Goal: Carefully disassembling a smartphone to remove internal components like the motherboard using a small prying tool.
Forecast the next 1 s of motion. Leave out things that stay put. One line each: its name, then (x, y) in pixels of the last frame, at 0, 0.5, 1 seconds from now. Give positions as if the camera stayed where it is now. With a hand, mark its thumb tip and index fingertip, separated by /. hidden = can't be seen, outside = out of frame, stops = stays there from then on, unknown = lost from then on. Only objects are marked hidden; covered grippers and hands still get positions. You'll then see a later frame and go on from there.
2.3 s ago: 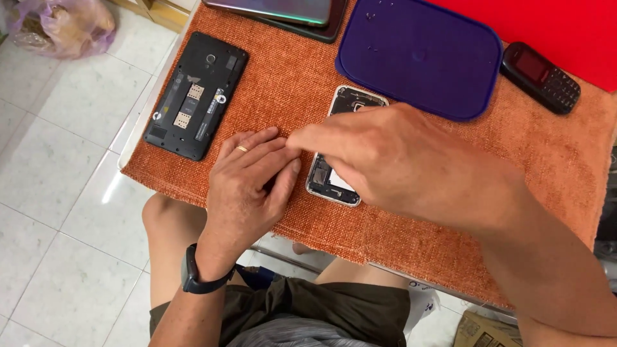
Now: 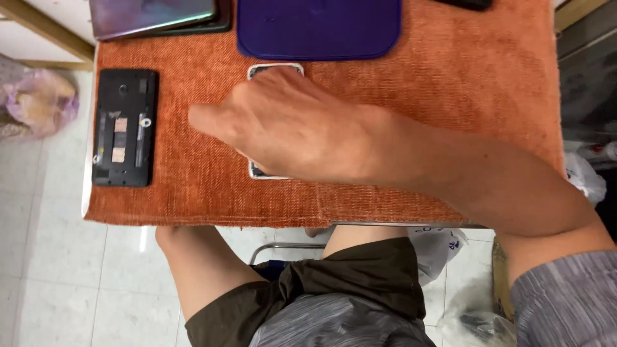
right hand: (249, 109)/(237, 138) (260, 117)/(225, 139) (247, 112)/(237, 135)

